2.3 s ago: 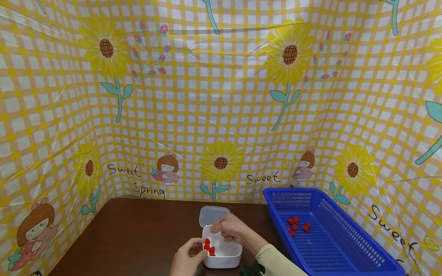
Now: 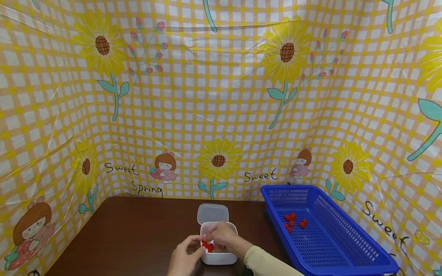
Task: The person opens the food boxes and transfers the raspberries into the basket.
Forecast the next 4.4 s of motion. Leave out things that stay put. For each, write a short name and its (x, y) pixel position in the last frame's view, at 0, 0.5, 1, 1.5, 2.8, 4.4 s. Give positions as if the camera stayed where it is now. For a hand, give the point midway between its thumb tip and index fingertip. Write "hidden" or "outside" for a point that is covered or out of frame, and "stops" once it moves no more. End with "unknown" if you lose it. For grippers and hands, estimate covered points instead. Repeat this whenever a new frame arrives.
red raspberry: (204, 240) (205, 240) (205, 237) (208, 228) (248, 198) hidden
right hand: (217, 238) (217, 236) (218, 234) (221, 226) (260, 195) unknown

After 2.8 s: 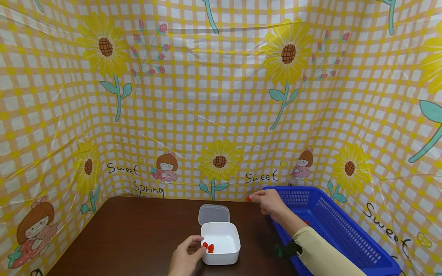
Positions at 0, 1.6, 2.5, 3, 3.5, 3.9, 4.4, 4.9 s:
red raspberry: (249, 199) hidden (310, 245) stops

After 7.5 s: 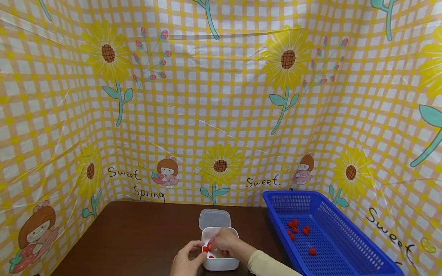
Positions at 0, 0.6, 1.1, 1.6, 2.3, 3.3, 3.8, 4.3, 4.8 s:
red raspberry: (209, 248) (210, 247) (211, 242) (214, 235) (229, 218) (262, 202) (281, 203) (292, 209) (299, 218)
right hand: (222, 246) (223, 245) (223, 242) (225, 235) (238, 217) (272, 200) (290, 204) (301, 210) (310, 217)

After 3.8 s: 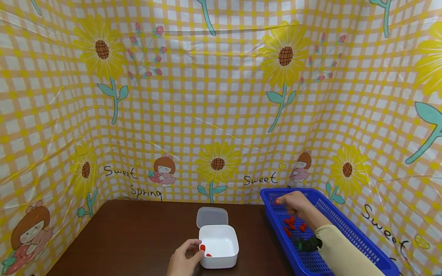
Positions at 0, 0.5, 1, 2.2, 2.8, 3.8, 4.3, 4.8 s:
red raspberry: (278, 201) (289, 207) (296, 215) hidden hidden (297, 247) stops
right hand: (287, 201) (298, 208) (307, 214) (267, 201) (246, 214) (222, 237) (220, 251) (221, 252)

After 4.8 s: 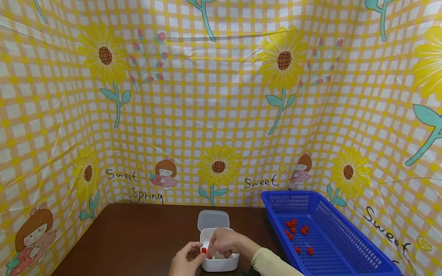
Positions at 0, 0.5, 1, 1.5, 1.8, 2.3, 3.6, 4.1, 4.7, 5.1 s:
red raspberry: hidden hidden hidden hidden (215, 254) hidden (214, 241) stops
right hand: (222, 254) (226, 255) (224, 255) (225, 255) (225, 252) (227, 254) (230, 245) (227, 244) stops

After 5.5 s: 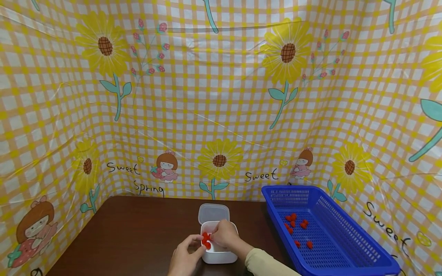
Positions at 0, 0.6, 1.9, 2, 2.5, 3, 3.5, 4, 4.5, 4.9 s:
red raspberry: (211, 236) (211, 236) (234, 210) (238, 208) (255, 200) (271, 197) (285, 202) (296, 213) (301, 218) (300, 229)
right hand: (225, 236) (227, 236) (247, 209) (251, 207) (268, 201) (282, 196) (300, 203) (310, 211) stops

